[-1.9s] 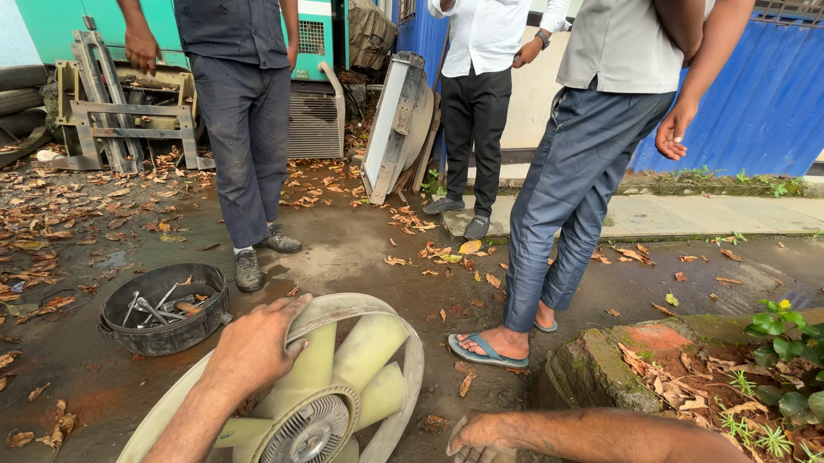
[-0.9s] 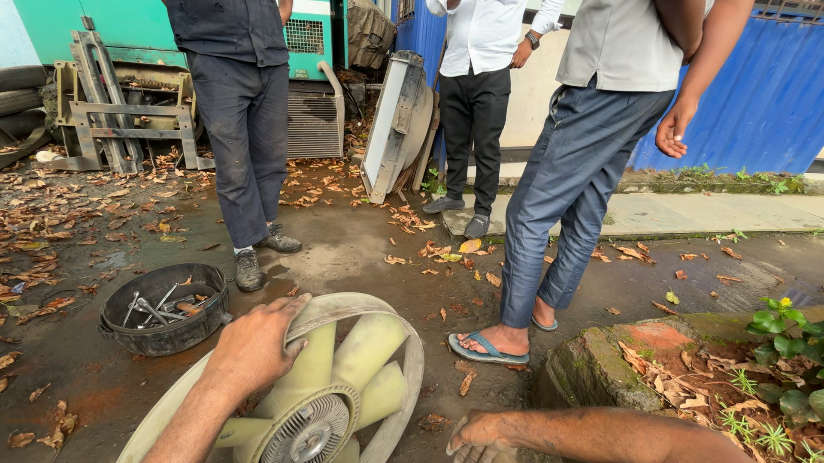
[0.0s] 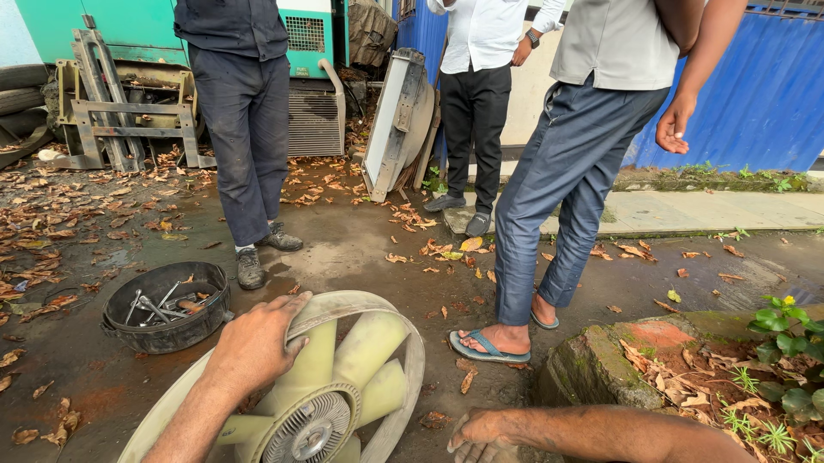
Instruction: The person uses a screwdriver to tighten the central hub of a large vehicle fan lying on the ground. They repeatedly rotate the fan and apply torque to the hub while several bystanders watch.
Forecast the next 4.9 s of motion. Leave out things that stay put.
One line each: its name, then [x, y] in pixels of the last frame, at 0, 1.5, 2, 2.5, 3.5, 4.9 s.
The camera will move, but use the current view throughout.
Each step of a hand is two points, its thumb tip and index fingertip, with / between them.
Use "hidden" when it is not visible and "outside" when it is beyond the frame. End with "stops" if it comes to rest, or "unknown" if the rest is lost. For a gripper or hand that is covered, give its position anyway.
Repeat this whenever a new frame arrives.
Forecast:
pale yellow radiator fan: [292, 413] [284, 446] [321, 446] [353, 446] [306, 422] [322, 412]
left hand: [303, 344]/[306, 289] [289, 356]/[292, 304] unknown
right hand: [454, 443]/[455, 449] [360, 458]/[363, 445] unknown

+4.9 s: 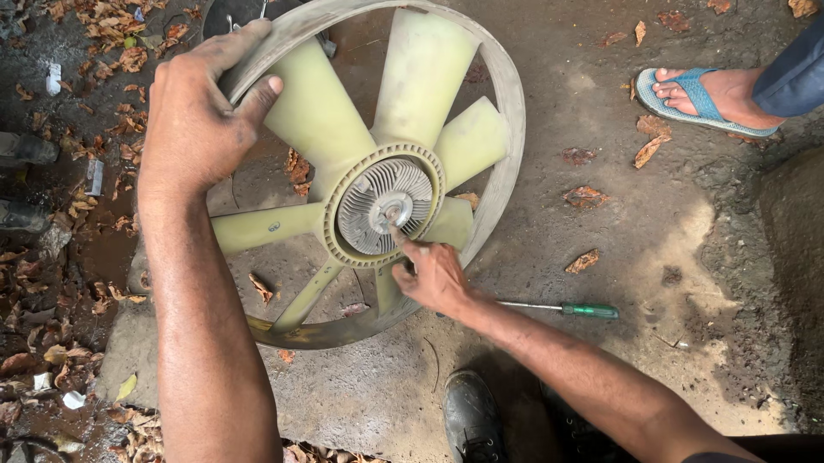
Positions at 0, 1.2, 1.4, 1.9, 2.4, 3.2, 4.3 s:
right hand: [405, 268]/[400, 225] [406, 272]/[401, 222] [391, 278]/[392, 220] [396, 289]/[399, 227] [403, 290]/[392, 239] [417, 281]/[413, 229] [426, 264]/[422, 218]

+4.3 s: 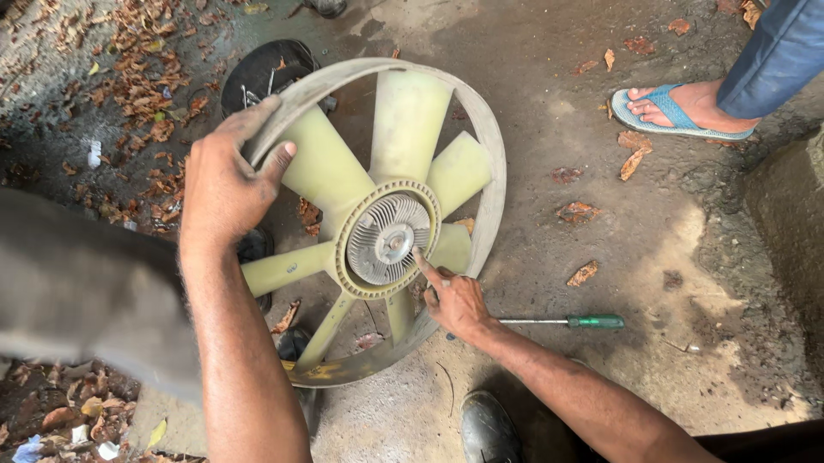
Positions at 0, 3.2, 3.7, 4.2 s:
pale yellow radiator fan: [371, 229] hidden hidden [338, 243]
green-handled screwdriver: [554, 322] [531, 455] [517, 455] outside
right hand: [430, 289]/[423, 246] [517, 456]/outside [499, 453]/outside outside

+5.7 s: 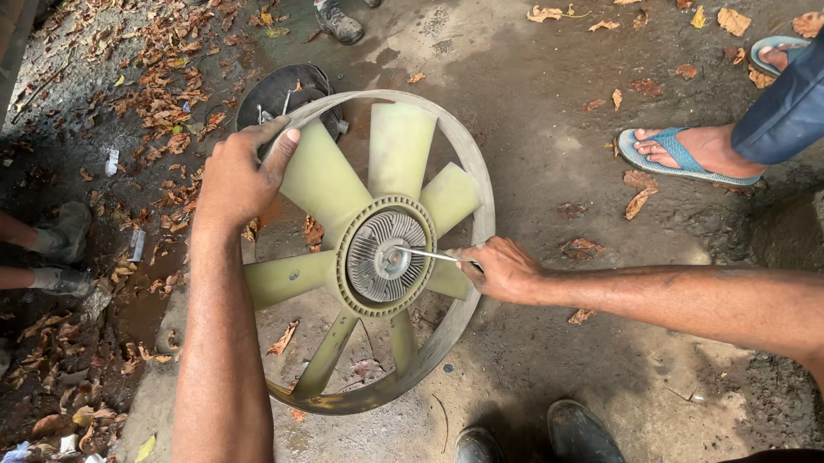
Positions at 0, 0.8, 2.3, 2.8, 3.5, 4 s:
green-handled screwdriver: [474, 262] [486, 256] [478, 242] [486, 227] [489, 229] [478, 227]
right hand: [467, 266]/[457, 257] [467, 259]/[453, 249] [459, 248]/[431, 244] [473, 237]/[443, 234] [476, 234]/[448, 235] [462, 237]/[432, 237]

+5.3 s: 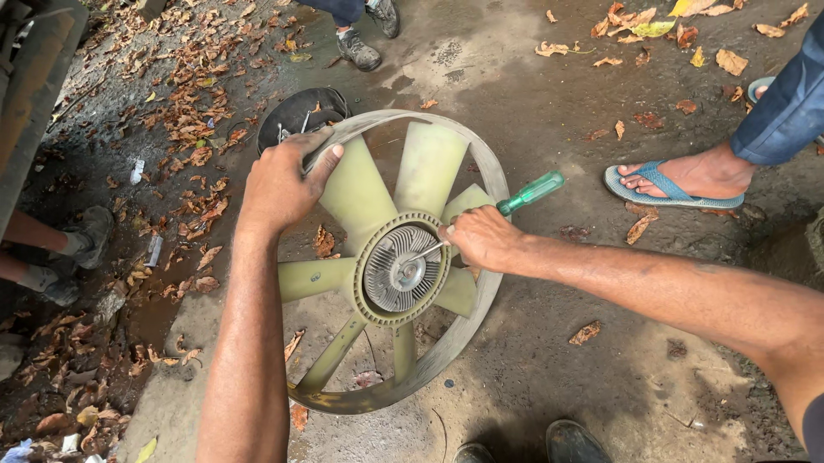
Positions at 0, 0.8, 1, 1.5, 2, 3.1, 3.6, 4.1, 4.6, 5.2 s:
pale yellow radiator fan: [385, 264] [383, 264] [382, 262] [381, 265] [375, 270] [359, 258] [349, 302] [361, 293] [353, 307] [366, 285]
green-handled screwdriver: [484, 220] [480, 217] [473, 217] [479, 219] [486, 225] [470, 291] [472, 367] [456, 372] [462, 316] [465, 291]
left hand: [341, 150]/[330, 133] [342, 148]/[334, 132] [345, 148]/[335, 132] [347, 148]/[338, 133] [338, 159]/[319, 154] [344, 144]/[328, 128] [342, 175]/[328, 167] [348, 178]/[334, 153] [351, 188]/[336, 155] [363, 187]/[349, 156]
right hand: [474, 232]/[442, 223] [475, 226]/[446, 229] [466, 241]/[441, 236] [471, 232]/[448, 235] [463, 256]/[451, 252] [461, 282]/[453, 264] [443, 325]/[444, 295] [428, 327]/[426, 316] [465, 312]/[465, 289] [461, 289]/[465, 285]

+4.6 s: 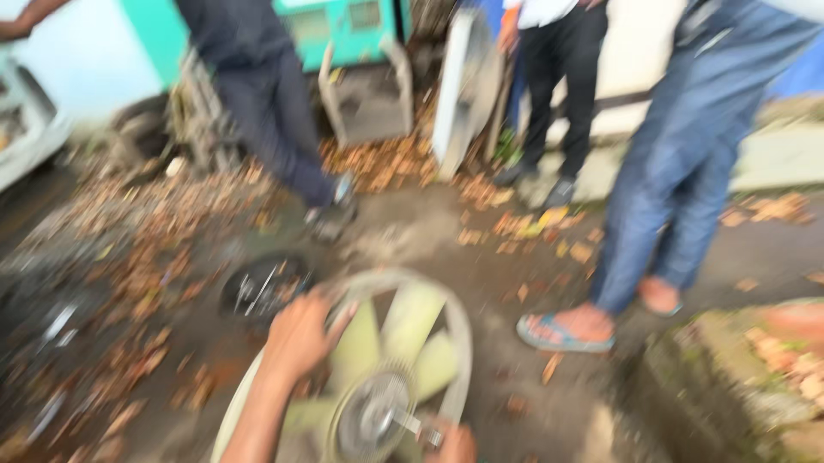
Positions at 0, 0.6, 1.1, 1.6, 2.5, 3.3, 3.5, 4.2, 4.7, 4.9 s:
pale yellow radiator fan: [358, 400] [365, 384] [364, 387] [360, 392] [358, 401] [372, 384] stops
green-handled screwdriver: [429, 437] [430, 411] [406, 433] [403, 442] [426, 446] outside outside stops
right hand: [432, 432]/[430, 408] [426, 409]/[429, 406] [400, 428]/[400, 430] [398, 436]/[395, 439] [417, 435]/[415, 431] [409, 452]/[402, 443] [405, 458]/[398, 442] outside/[398, 443] [397, 452]/[393, 438] [401, 449]/[398, 435]

